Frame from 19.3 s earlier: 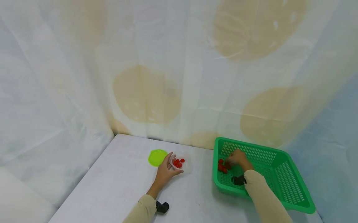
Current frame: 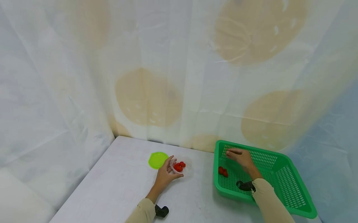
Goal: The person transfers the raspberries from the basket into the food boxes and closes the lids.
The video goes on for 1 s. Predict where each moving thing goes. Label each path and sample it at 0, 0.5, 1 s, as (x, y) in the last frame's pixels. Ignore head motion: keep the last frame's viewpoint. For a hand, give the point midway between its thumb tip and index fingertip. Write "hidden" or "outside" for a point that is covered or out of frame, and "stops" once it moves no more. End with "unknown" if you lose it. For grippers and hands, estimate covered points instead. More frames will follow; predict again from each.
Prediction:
red raspberry: (228, 153) (228, 151) (223, 146)
right hand: (228, 151) (227, 151) (222, 146)

